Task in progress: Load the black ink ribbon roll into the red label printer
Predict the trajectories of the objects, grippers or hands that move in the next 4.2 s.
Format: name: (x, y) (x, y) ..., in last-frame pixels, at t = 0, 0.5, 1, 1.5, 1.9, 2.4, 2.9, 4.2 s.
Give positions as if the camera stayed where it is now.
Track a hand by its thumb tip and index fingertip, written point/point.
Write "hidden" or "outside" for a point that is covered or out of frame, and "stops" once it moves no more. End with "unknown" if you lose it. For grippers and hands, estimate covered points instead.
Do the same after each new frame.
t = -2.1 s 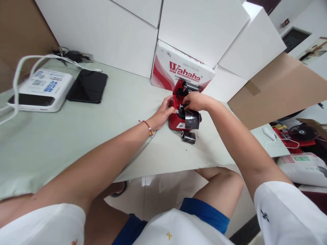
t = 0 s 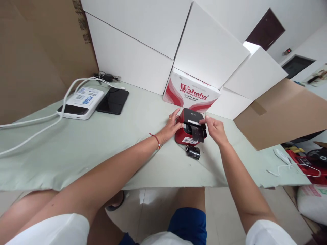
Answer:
black ink ribbon roll: (194, 132) (194, 132) (194, 132) (194, 132) (192, 126) (216, 129) (216, 147) (216, 147)
black ink ribbon roll: (193, 152) (193, 152) (193, 152) (193, 152) (193, 152) (193, 152) (193, 152) (193, 126)
left hand: (183, 125)/(182, 109) (186, 125)/(189, 123) (184, 127)/(180, 108) (183, 127)/(182, 110) (184, 127)/(184, 113) stops
right hand: (206, 117)/(199, 122) (206, 127)/(197, 126) (203, 138)/(195, 137) (204, 132)/(197, 134) (193, 128)/(188, 126) (220, 132)/(216, 129) (205, 149)/(199, 149) (194, 127)/(193, 124)

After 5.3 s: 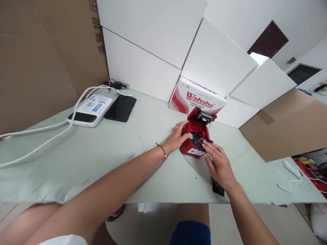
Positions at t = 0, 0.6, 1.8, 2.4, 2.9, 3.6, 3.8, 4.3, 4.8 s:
black ink ribbon roll: (218, 186) (218, 186) (218, 186) (218, 186) (218, 186) (218, 186) (218, 186) (219, 161) (216, 140)
black ink ribbon roll: (198, 139) (204, 142) hidden (201, 137) (199, 137) (227, 148) (215, 163) (204, 165) (204, 165)
left hand: (190, 134)/(189, 122) (197, 149)/(203, 147) (189, 135)/(191, 121) (188, 135)/(186, 115) (189, 135)/(187, 118) (188, 135)/(190, 120) stops
right hand: (205, 154)/(200, 144) (216, 115)/(217, 108) (214, 139)/(205, 136) (210, 151)/(202, 148) (204, 133)/(200, 133) (231, 153)/(223, 146) (220, 169)/(214, 167) (219, 161)/(215, 155) (220, 142)/(214, 137)

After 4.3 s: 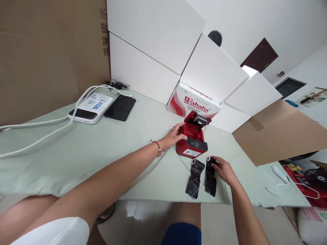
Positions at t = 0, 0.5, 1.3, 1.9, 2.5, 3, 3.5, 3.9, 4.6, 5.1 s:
black ink ribbon roll: (212, 163) (209, 142) (195, 139) (196, 143) (196, 143) (196, 143) (196, 143) (196, 143) (194, 138) (222, 144)
left hand: (185, 137)/(185, 123) (185, 137)/(186, 123) (185, 137)/(186, 123) (186, 137)/(185, 122) (184, 129)/(190, 130) (185, 139)/(189, 131) (185, 137)/(184, 121) (185, 138)/(186, 122) (185, 137)/(185, 126) (186, 137)/(185, 126)
right hand: (212, 163)/(209, 157) (213, 144)/(207, 139) (192, 138)/(188, 138) (205, 114)/(203, 111) (207, 138)/(199, 137) (208, 140)/(199, 137) (202, 158)/(197, 150) (202, 156)/(197, 151) (193, 138)/(189, 135) (222, 147)/(219, 145)

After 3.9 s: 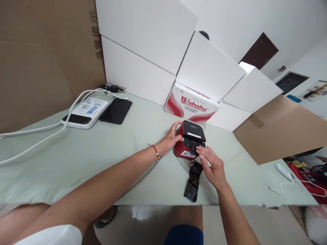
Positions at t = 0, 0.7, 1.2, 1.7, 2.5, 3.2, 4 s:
black ink ribbon roll: (194, 146) (192, 138) (221, 145) (214, 167) stops
black ink ribbon roll: (196, 167) (196, 167) (196, 167) (195, 166) (193, 137) (191, 141) (195, 146)
left hand: (182, 139)/(183, 123) (182, 139)/(182, 127) (183, 138)/(182, 128) (182, 138)/(182, 127) (182, 139)/(182, 127) (182, 138)/(183, 128) (189, 156)/(196, 154)
right hand: (200, 158)/(194, 153) (191, 139)/(187, 136) (221, 148)/(218, 145) (200, 164)/(197, 161) (192, 138)/(189, 137) (198, 142)/(188, 141) (206, 118)/(203, 115)

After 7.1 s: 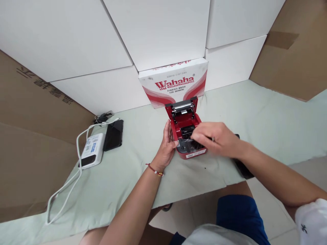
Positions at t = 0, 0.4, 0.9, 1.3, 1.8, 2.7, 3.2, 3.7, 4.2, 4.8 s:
black ink ribbon roll: (240, 160) (240, 160) (240, 160) (232, 138) (230, 131) (189, 131) (193, 141) stops
black ink ribbon roll: (188, 131) (189, 131) (223, 112) (219, 153) stops
left hand: (179, 141)/(170, 119) (179, 140)/(171, 120) (178, 140)/(172, 120) (178, 140)/(172, 120) (178, 140)/(171, 120) (178, 140)/(172, 120) (178, 140)/(166, 118) (163, 131)/(175, 129) (176, 139)/(171, 123) (180, 139)/(167, 118)
right hand: (194, 137)/(193, 143) (191, 130)/(189, 131) (225, 118)/(219, 116) (227, 133)/(222, 129) (234, 134)/(222, 128) (190, 131)/(188, 131) (191, 105)/(187, 96) (207, 128)/(196, 133) (207, 133)/(196, 135) (206, 138)/(203, 144)

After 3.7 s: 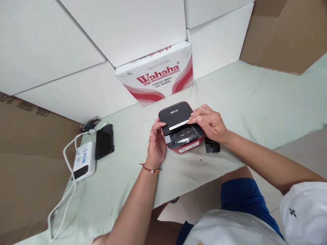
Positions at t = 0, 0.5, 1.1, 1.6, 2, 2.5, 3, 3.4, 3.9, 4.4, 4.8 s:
black ink ribbon roll: (184, 135) (184, 135) (184, 135) (199, 117) (212, 101) (228, 128) stops
black ink ribbon roll: (213, 145) (213, 145) (213, 145) (213, 145) (213, 145) (208, 123) (196, 113) (176, 120) (175, 123) (181, 135) hidden
left hand: (150, 130)/(165, 125) (167, 136)/(160, 119) (171, 135)/(155, 115) (169, 135)/(165, 117) (169, 135)/(164, 117) (169, 135)/(164, 117) (169, 135)/(164, 117) (171, 142)/(159, 122) (179, 148)/(185, 138) (179, 150)/(186, 146) (160, 140)/(161, 123)
right hand: (197, 119)/(187, 126) (197, 124)/(187, 129) (196, 130)/(194, 138) unknown

